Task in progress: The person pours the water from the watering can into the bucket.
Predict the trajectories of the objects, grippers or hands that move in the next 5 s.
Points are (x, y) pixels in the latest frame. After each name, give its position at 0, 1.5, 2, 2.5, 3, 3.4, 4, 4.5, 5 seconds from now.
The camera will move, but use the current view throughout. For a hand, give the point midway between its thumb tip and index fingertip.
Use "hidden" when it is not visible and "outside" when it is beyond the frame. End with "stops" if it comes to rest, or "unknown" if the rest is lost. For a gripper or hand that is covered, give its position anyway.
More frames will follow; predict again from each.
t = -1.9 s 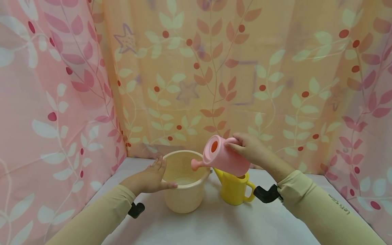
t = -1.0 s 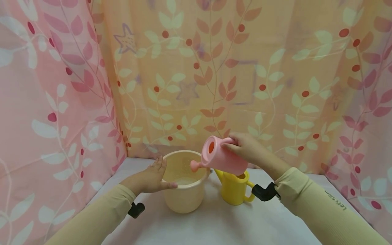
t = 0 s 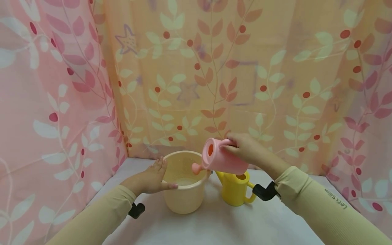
pink watering can: (225, 157) (223, 155) (222, 154) (222, 154) (222, 154) (222, 154) (220, 155) stops
right hand: (224, 150) (220, 149) (217, 149) (217, 149) (219, 150) (217, 149) (213, 150) (214, 150) (220, 155)

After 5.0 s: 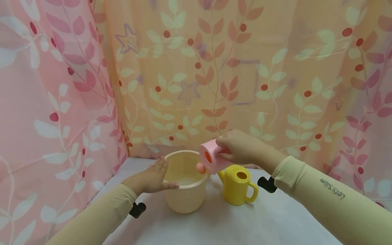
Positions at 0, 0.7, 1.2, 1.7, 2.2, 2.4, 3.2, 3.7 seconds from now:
pink watering can: (220, 156) (230, 160) (233, 165) (249, 170) (291, 188) (302, 196) (305, 204) (307, 209)
right hand: (221, 155) (233, 156) (242, 159) (266, 167) (313, 191) (326, 200) unknown

